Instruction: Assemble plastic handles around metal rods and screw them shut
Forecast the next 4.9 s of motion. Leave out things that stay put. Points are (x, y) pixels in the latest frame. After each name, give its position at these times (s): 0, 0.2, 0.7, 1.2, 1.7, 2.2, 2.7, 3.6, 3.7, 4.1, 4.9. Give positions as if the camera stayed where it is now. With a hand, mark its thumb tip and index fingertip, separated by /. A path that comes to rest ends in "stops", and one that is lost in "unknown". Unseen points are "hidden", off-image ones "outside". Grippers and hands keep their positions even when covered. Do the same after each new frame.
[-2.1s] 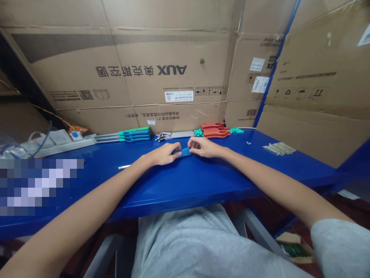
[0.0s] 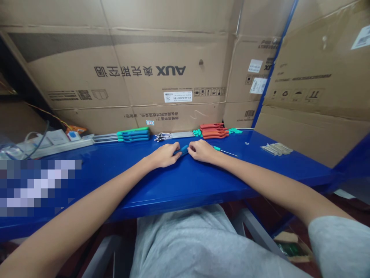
small green-handled screwdriver: (219, 149) (219, 149) (219, 149) (219, 149) (219, 149) (219, 149) (219, 149) (219, 149) (219, 149) (214, 146) (204, 139)
right hand: (188, 148)/(191, 153) (188, 148)/(189, 150) (190, 150)/(189, 151) (188, 149)/(190, 148) (188, 149)/(190, 147) (188, 149)/(190, 149) (188, 148)/(190, 148) (188, 149)/(190, 148) (188, 149)/(190, 148) (197, 144)/(200, 143) (199, 132)/(201, 133)

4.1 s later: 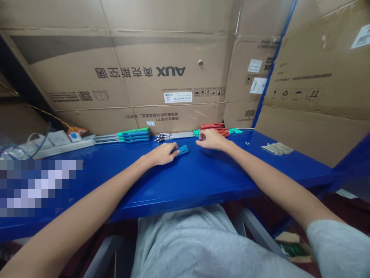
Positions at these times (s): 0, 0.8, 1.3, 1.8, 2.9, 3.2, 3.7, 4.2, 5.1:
small green-handled screwdriver: (214, 146) (204, 139) (192, 136) (193, 136) (192, 137) (190, 136) stops
right hand: (197, 144)/(200, 143) (199, 133)/(201, 133) (192, 129)/(194, 128) (193, 129)/(195, 128) (187, 138)/(191, 129) (188, 139)/(185, 128) stops

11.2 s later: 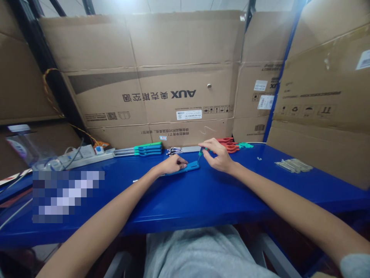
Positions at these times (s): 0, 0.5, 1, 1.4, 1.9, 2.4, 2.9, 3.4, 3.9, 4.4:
left hand: (185, 166)/(189, 166) (186, 166)/(189, 167) (185, 167)/(189, 167) (194, 169)/(195, 165) stops
right hand: (204, 151)/(198, 147) (201, 151)/(199, 149) (199, 152)/(198, 149) (200, 149)/(195, 137) (200, 149)/(196, 140) stops

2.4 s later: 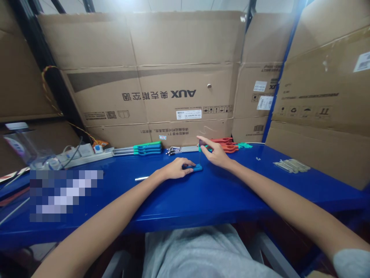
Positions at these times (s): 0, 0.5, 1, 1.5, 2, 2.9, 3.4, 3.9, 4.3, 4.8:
right hand: (202, 147)/(195, 138) (199, 148)/(195, 139) (201, 148)/(194, 137) (199, 150)/(195, 138) (197, 153)/(194, 140) (199, 149)/(196, 142) (200, 145)/(196, 139) stops

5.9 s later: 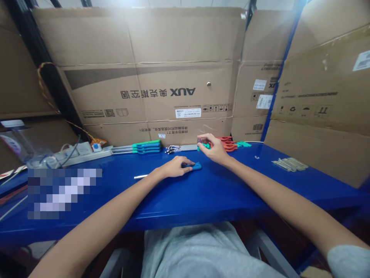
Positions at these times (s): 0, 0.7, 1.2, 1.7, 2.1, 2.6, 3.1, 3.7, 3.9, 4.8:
blue plastic handle with metal rod: (187, 167) (187, 167) (187, 167) (187, 166) (187, 167) (187, 167) (187, 167) (180, 160) (176, 148) (154, 140)
small green-handled screwdriver: (199, 148) (199, 148) (199, 148) (199, 148) (199, 147) (199, 148) (200, 146) (210, 144) (208, 145) (199, 160)
left hand: (192, 169)/(195, 165) (192, 169)/(195, 165) (192, 169)/(195, 165) (192, 169)/(195, 164) (192, 169)/(195, 165) (192, 169)/(195, 165) (193, 170)/(194, 163) (184, 165)/(182, 158) (181, 151)/(181, 145) (147, 132)/(152, 132)
right hand: (199, 144)/(197, 139) (200, 144)/(198, 139) (199, 144)/(198, 139) (199, 143)/(198, 140) (199, 143)/(201, 141) (198, 143)/(201, 142) (199, 143)/(201, 139) (209, 143)/(210, 144) (209, 146)/(208, 145) (203, 163)/(197, 156)

